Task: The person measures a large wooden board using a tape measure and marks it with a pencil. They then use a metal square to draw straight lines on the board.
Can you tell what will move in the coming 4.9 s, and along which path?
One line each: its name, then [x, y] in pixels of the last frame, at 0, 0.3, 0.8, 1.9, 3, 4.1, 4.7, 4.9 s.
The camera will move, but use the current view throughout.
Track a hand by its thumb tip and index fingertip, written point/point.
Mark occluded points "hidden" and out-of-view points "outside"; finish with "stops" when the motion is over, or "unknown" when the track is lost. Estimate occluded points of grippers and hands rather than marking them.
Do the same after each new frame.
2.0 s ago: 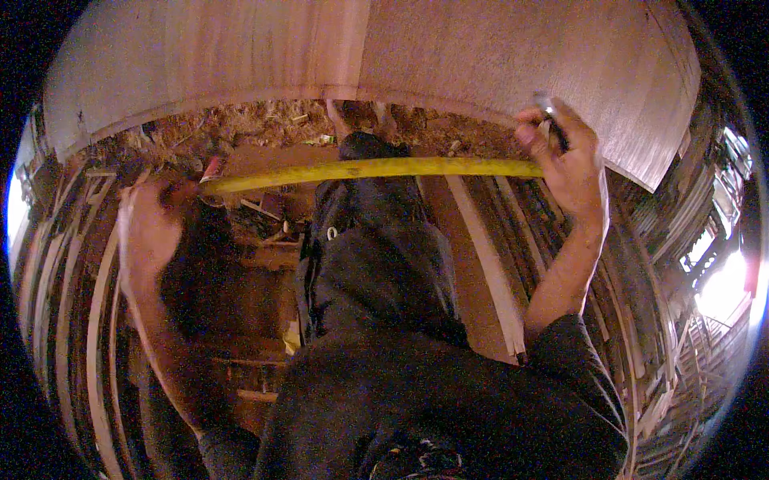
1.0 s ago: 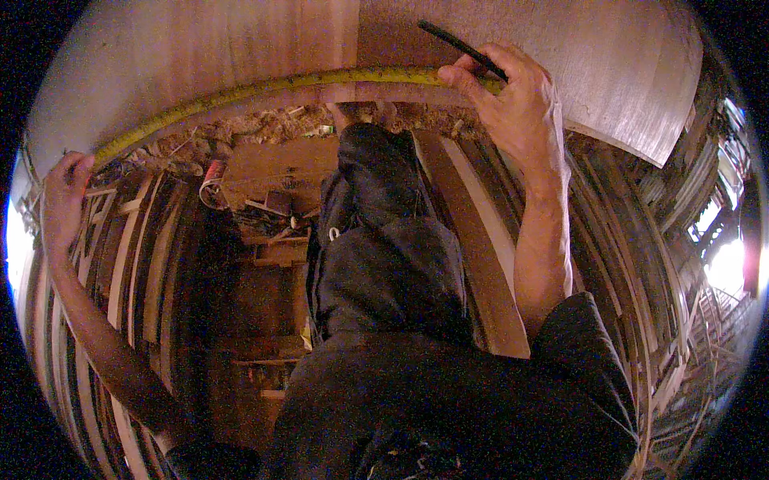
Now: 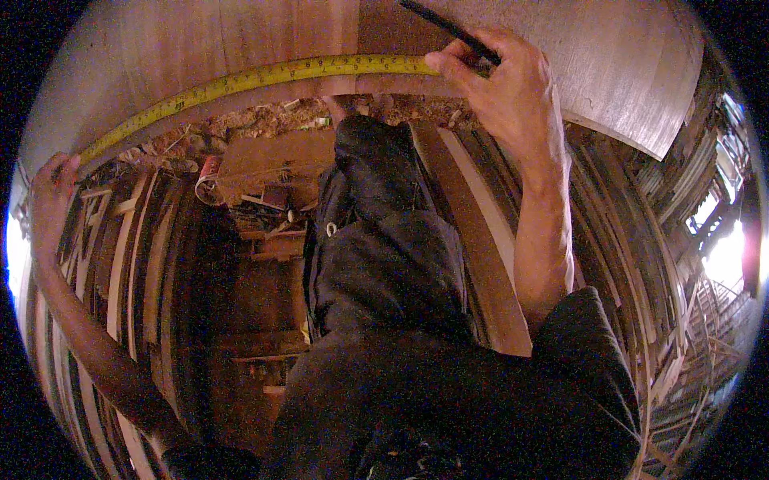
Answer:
red tape measure with yellow blade: [256, 77] [255, 77] [255, 76] [232, 63] [254, 7] [284, 0] [276, 16] [272, 17]
black pencil: [453, 29] [454, 28] [454, 27] [510, 22] outside outside outside outside
left hand: [73, 158]/[66, 161] [73, 155]/[63, 156] [73, 155]/[59, 153] [90, 124]/[79, 132] [114, 65]/[95, 79] [114, 53]/[102, 56] [109, 80]/[91, 94] [106, 87]/[91, 101]
right hand: [435, 57]/[462, 53] [435, 55]/[463, 52] [434, 55]/[460, 54] [482, 48]/[508, 47] [497, 16]/[519, 21] outside outside outside

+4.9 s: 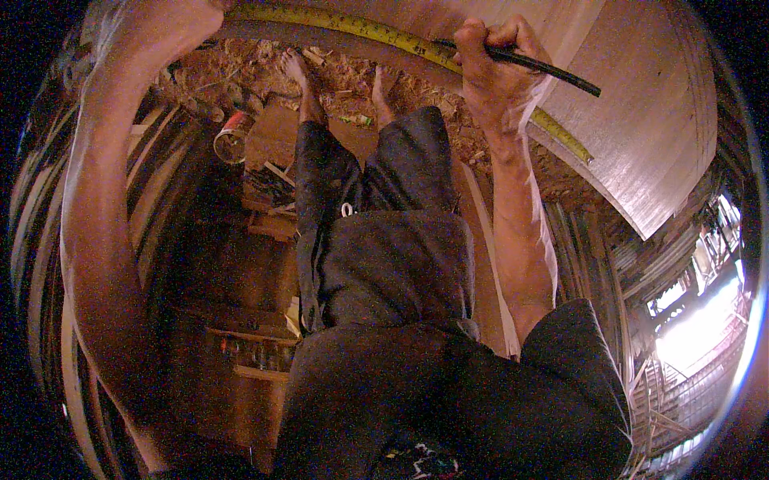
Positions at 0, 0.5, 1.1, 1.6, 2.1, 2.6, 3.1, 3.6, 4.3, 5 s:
red tape measure with yellow blade: [390, 36] [391, 36] [387, 36] [384, 36] [386, 51] [386, 67] [312, 69] [256, 22] [245, 143] [250, 130]
black pencil: [519, 60] [519, 59] [515, 59] [516, 59] [514, 52] [513, 52] [575, 130] [493, 76] [502, 78] [483, 86]
left hand: [196, 20]/[170, 27] [196, 9]/[178, 12] [193, 19]/[167, 30] [191, 20]/[166, 33] [214, 29]/[186, 35] [211, 63]/[190, 67] [134, 86]/[126, 79] [96, 46]/[89, 44] [116, 81]/[105, 81] [114, 75]/[104, 77]
right hand: [459, 20]/[488, 48] [456, 18]/[486, 49] [458, 21]/[486, 50] [461, 20]/[485, 49] [443, 10]/[473, 40] [444, 9]/[472, 38] [550, 102]/[563, 98] [461, 64]/[480, 73] [453, 19]/[465, 55] [429, 23]/[448, 55]

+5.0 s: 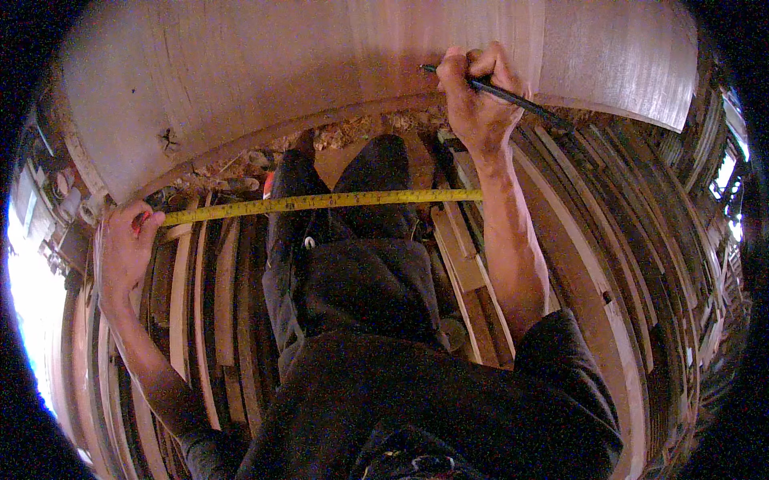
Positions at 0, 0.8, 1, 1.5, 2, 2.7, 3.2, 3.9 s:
red tape measure with yellow blade: [312, 202] [286, 123] [282, 116] [287, 107] [283, 101] [283, 99] stops
black pencil: [502, 94] [490, 76] [483, 65] [474, 51] [466, 42] [461, 36] stops
left hand: [157, 214]/[145, 220] [110, 204]/[103, 205] [111, 197]/[105, 201] [111, 190]/[105, 194] [108, 187]/[95, 186] [109, 184]/[101, 187] [110, 183]/[102, 186] [107, 178]/[97, 179]
right hand: [431, 55]/[460, 75] [462, 88]/[478, 77] [453, 79]/[473, 72] [446, 69]/[466, 63] [438, 66]/[460, 60] [435, 64]/[456, 63] [434, 60]/[457, 57] [432, 57]/[455, 56]

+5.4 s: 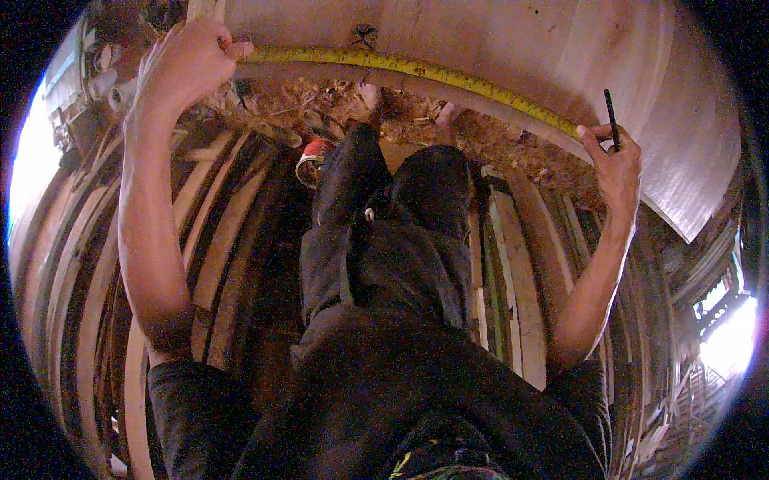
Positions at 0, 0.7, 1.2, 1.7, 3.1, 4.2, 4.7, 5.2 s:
red tape measure with yellow blade: [415, 68] [422, 59] [430, 61] [414, 60] [424, 63] [416, 63] [415, 118] [320, 82]
black pencil: [612, 120] [613, 124] [639, 131] [528, 82] [534, 81] [529, 81] [551, 95] [543, 144]
left hand: [243, 45]/[220, 53] [247, 37]/[222, 39] [245, 32]/[231, 30] [216, 45]/[212, 30] [229, 40]/[216, 25] [225, 45]/[211, 41] [238, 120]/[224, 116] [137, 111]/[127, 108]
right hand: [579, 129]/[592, 136] [585, 126]/[596, 131] [612, 119]/[607, 126] [471, 39]/[501, 71] [477, 42]/[506, 70] [464, 40]/[494, 69] [503, 51]/[514, 79] [497, 103]/[513, 98]

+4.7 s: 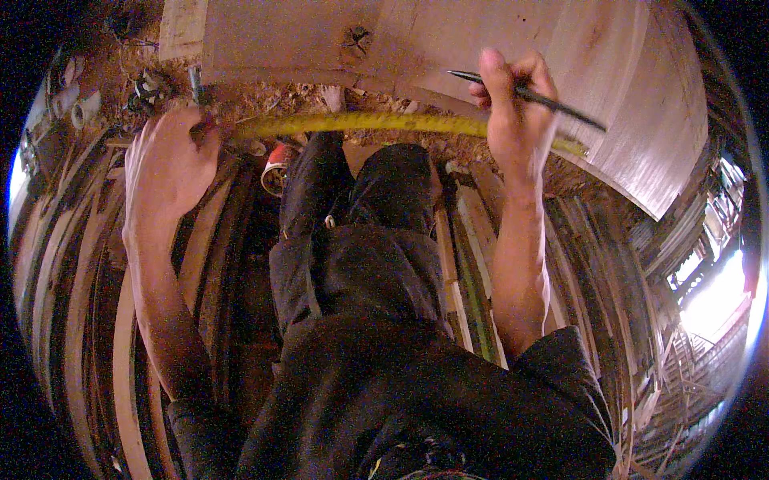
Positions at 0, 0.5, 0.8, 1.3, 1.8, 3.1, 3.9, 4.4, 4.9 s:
red tape measure with yellow blade: [390, 121] [297, 88] [294, 67] [286, 68] [283, 67] [265, 45] [293, 216] [299, 219] [300, 221]
black pencil: [529, 95] [520, 141] [508, 130] [492, 127] [488, 124] [498, 100] [468, 97] [476, 93] [467, 93]
left hand: [211, 130]/[196, 126] [105, 125]/[95, 122] [98, 95]/[90, 92] [97, 96]/[89, 95] [97, 94]/[88, 94] [114, 69]/[107, 65] [274, 210]/[259, 212] [283, 214]/[269, 216] [283, 216]/[268, 219]
right hand: [483, 54]/[492, 81] [474, 103]/[490, 98] [460, 86]/[476, 84] [446, 81]/[464, 81] [440, 76]/[459, 78] [448, 60]/[463, 64] [404, 49]/[432, 77] [421, 51]/[442, 78] [407, 50]/[431, 77]

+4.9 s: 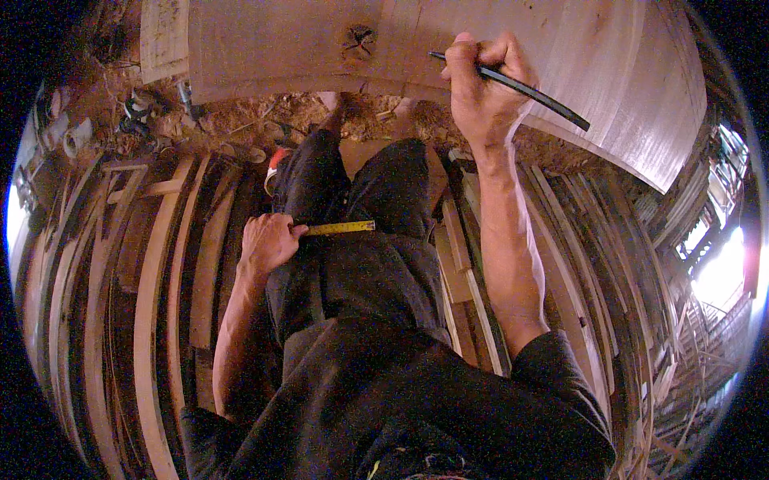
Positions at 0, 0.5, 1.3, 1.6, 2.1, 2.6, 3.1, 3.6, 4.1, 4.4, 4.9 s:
red tape measure with yellow blade: [322, 229] [322, 228] [322, 224] [320, 218] [278, 208] [235, 19] hidden hidden hidden hidden hidden
black pencil: [514, 84] [516, 85] [516, 78] [551, 86] [533, 218] [500, 251] [463, 292] [507, 254] [489, 154] [482, 140] [488, 123]
metal try square with black handle: hidden hidden hidden hidden hidden hidden hidden hidden [469, 5] [482, 26] [504, 45]
left hand: [304, 227]/[288, 231] [304, 227]/[287, 230] [305, 221]/[286, 225] [302, 216]/[285, 222] [265, 191]/[270, 183] unknown
right hand: [445, 36]/[472, 67] [453, 35]/[480, 68] [449, 29]/[475, 61] [510, 34]/[522, 66] [524, 198]/[536, 200] [484, 228]/[484, 231] [453, 273]/[447, 276] [509, 242]/[498, 241] [452, 143]/[448, 137] [438, 116]/[428, 123] [449, 102]/[437, 115]

